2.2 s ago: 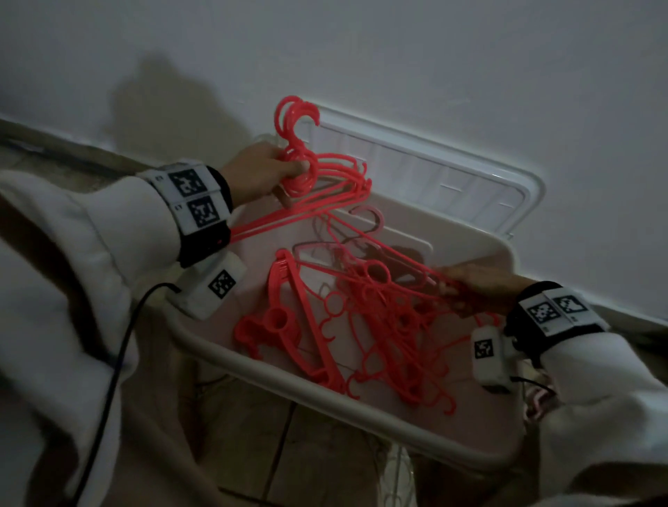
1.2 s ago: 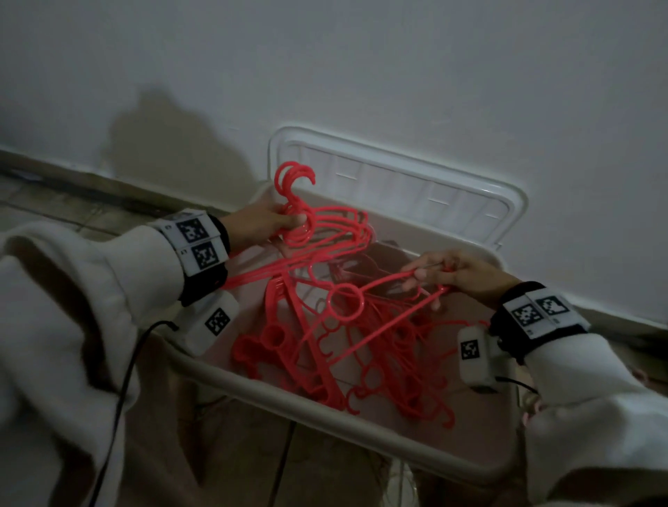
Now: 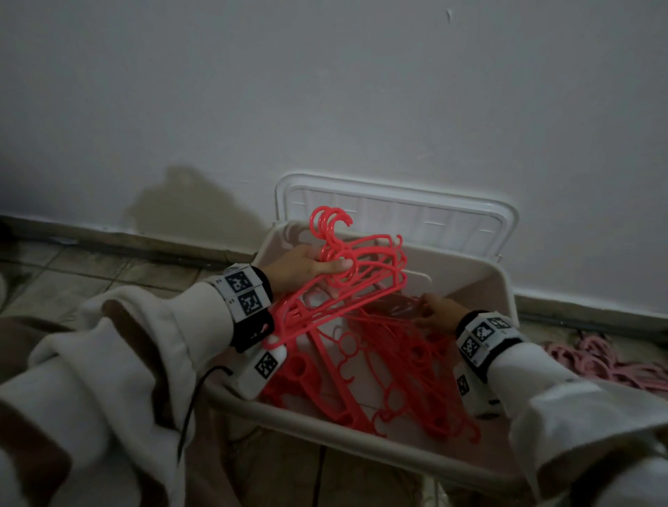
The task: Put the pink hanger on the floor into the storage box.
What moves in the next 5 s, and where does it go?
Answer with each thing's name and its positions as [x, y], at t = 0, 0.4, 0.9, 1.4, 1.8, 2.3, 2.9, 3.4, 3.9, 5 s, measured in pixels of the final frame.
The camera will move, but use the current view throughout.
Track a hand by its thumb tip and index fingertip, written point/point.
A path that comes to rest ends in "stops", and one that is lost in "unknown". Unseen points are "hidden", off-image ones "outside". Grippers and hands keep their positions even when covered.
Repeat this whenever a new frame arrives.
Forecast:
bunch of red hangers: [336, 276] [343, 268] [334, 274] [328, 261] [322, 261] [324, 261] [328, 261] [335, 264] [332, 264] [309, 263]
pink hanger: hidden hidden hidden [386, 300] [369, 293] [369, 292] [367, 298] [366, 319] [356, 327] [355, 339]
thin red hanger: [391, 319] [354, 270] hidden hidden hidden hidden hidden hidden hidden hidden
thin red hanger: hidden hidden hidden hidden hidden hidden hidden hidden [390, 346] [368, 296]
left hand: [357, 264]/[357, 268] [357, 262]/[357, 263] [344, 264]/[352, 259] [334, 254]/[334, 248] [328, 255]/[332, 235] [331, 253]/[336, 240] [335, 254]/[337, 242] [345, 261]/[346, 242] [345, 260]/[345, 247] [317, 247]/[312, 257]
right hand: [410, 322]/[415, 308] [365, 269]/[358, 282] [364, 304]/[367, 308] [370, 310]/[371, 301] [371, 316]/[373, 312] [383, 327]/[383, 312] [388, 321]/[397, 322] [391, 359]/[396, 360] [375, 345]/[381, 357] [436, 325]/[428, 313]

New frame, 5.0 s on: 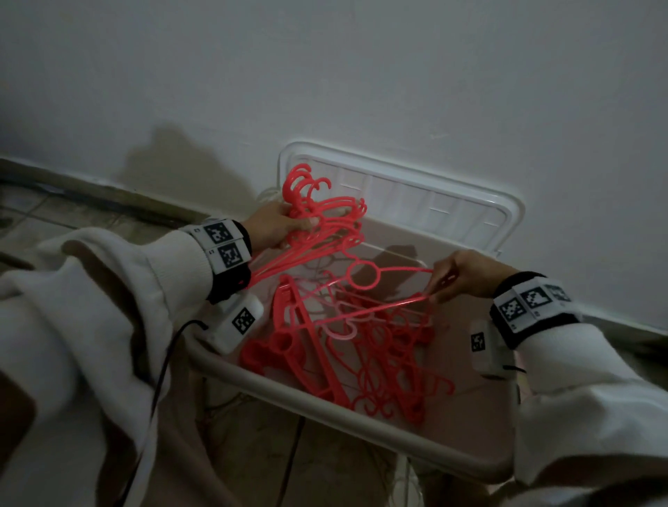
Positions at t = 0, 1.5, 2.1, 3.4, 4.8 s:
bunch of red hangers: [307, 234] [333, 276] [328, 271] [309, 263] [307, 265]
thin red hanger: [363, 275] [337, 274] hidden hidden hidden
thin red hanger: hidden hidden hidden [391, 336] [389, 311]
left hand: [317, 219]/[311, 228] [338, 286]/[338, 284] [337, 260]/[325, 266] [321, 251]/[310, 257] [321, 251]/[313, 247]
right hand: [429, 310]/[422, 298] [350, 289]/[336, 244] [344, 277]/[336, 254] [387, 296]/[384, 293] [367, 280]/[373, 292]

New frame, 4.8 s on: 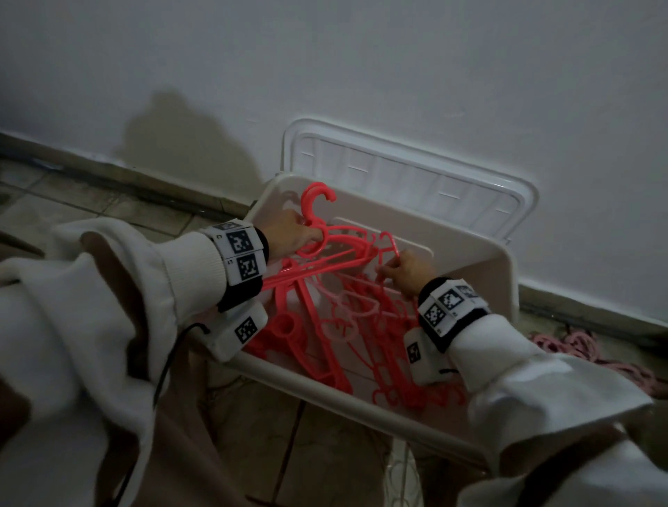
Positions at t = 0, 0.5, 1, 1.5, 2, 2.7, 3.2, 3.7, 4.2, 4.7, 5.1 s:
bunch of red hangers: [312, 249] [312, 248] [313, 245] [331, 244] [334, 243] [325, 251] [331, 246] [311, 241] [317, 238] [334, 252] [338, 244]
thin red hanger: [395, 298] [381, 305] [430, 269] [399, 243] [347, 239] hidden hidden hidden hidden hidden hidden
thin red hanger: hidden hidden hidden hidden hidden [399, 358] [427, 344] [395, 285] [348, 225] [339, 240] [339, 236]
left hand: [327, 235]/[319, 231] [324, 231]/[317, 236] [324, 231]/[323, 227] [346, 230]/[351, 229] [344, 248]/[351, 238] [343, 237]/[339, 242] [351, 233]/[344, 237] [328, 225]/[311, 232] [347, 202]/[345, 227] [336, 258]/[339, 247] [336, 254]/[326, 252]
right hand: [373, 266]/[379, 278] [365, 289]/[375, 298] [410, 231]/[409, 250] [463, 196]/[441, 215] [393, 210]/[388, 219] [387, 355]/[381, 344] [401, 306]/[420, 302] [418, 288]/[445, 291] [369, 254]/[380, 254] [368, 256]/[370, 254] [369, 248]/[380, 236]

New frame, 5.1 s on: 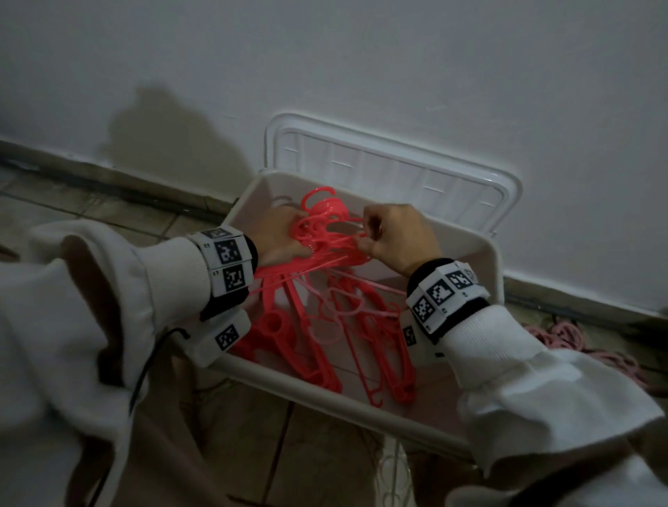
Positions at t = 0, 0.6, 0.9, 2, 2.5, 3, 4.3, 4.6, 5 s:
bunch of red hangers: [322, 240] [333, 260] [321, 253] [308, 222] [310, 219] [312, 220] [314, 220] [311, 218] [302, 219]
pink hanger: [343, 301] [343, 301] [343, 301] [355, 269] [365, 260] [368, 261] [354, 260] stops
thin red hanger: hidden hidden hidden hidden hidden hidden [423, 299] [416, 261] [387, 246]
left hand: [319, 251]/[310, 248] [335, 273]/[333, 254] [332, 245]/[324, 248] [315, 212]/[303, 210] [323, 209]/[314, 212] [324, 211]/[313, 214] [329, 209]/[312, 207] [329, 204]/[313, 207] [320, 210]/[315, 200]
right hand: [353, 244]/[364, 232] [354, 252]/[338, 229] [346, 268]/[341, 224] [378, 272]/[379, 260] [379, 266]/[376, 250] [399, 276]/[406, 266] [416, 247]/[413, 255] [416, 229]/[420, 226] [391, 235]/[379, 230]

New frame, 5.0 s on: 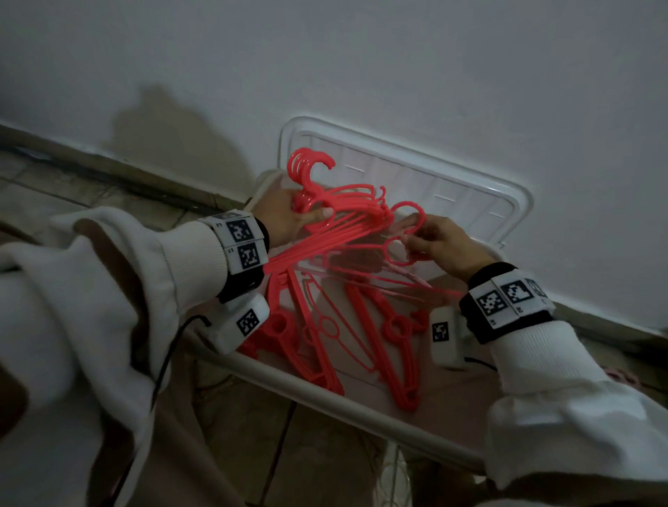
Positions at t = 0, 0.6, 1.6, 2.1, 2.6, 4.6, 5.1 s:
bunch of red hangers: [315, 222] [315, 225] [310, 241] [328, 239] [328, 231] [368, 313] [401, 338]
thin red hanger: [399, 253] [380, 291] [315, 238] hidden hidden hidden hidden
thin red hanger: [329, 327] [329, 327] [329, 327] [325, 322] [340, 280] hidden hidden
left hand: [334, 213]/[329, 203] [332, 217]/[324, 208] [309, 253]/[299, 253] [312, 250]/[314, 240] [317, 249]/[321, 233] [349, 295]/[354, 296] [407, 328]/[398, 330]
right hand: [402, 241]/[391, 237] [372, 270]/[379, 281] [356, 302]/[353, 299] [354, 359]/[332, 342] [355, 283]/[350, 273] [385, 330]/[382, 338] [405, 322]/[408, 314]

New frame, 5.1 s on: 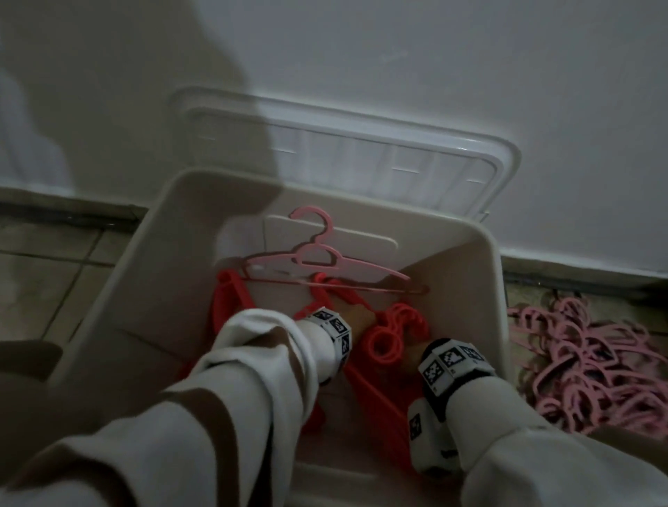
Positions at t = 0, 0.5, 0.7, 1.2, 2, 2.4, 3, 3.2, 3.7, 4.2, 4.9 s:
bunch of red hangers: [378, 350] [377, 346] [377, 345] [378, 329] [371, 328] [373, 325] [375, 325] [375, 325] [373, 331] [375, 334] [391, 377]
pink hanger: [316, 256] [316, 256] [316, 256] [317, 251] [316, 287] [316, 287] [316, 287] [311, 254] [315, 245] [309, 266] [382, 312]
left hand: [385, 333]/[376, 333] [358, 308]/[361, 304] [350, 293]/[354, 282] [342, 282]/[351, 273] [341, 327]/[345, 324] [348, 333]/[338, 335] [353, 311]/[341, 306] [339, 269]/[317, 263] [310, 277]/[307, 256] [319, 288]/[320, 286] [390, 305]/[389, 301]
right hand: [377, 339]/[382, 321] [394, 346]/[400, 324] [384, 358]/[392, 342] [403, 345]/[399, 347] [391, 330]/[399, 328] [407, 327]/[406, 329] [398, 322]/[398, 326] [408, 323]/[404, 326] [407, 325]/[405, 328] [401, 314]/[409, 310] [414, 315]/[423, 290]

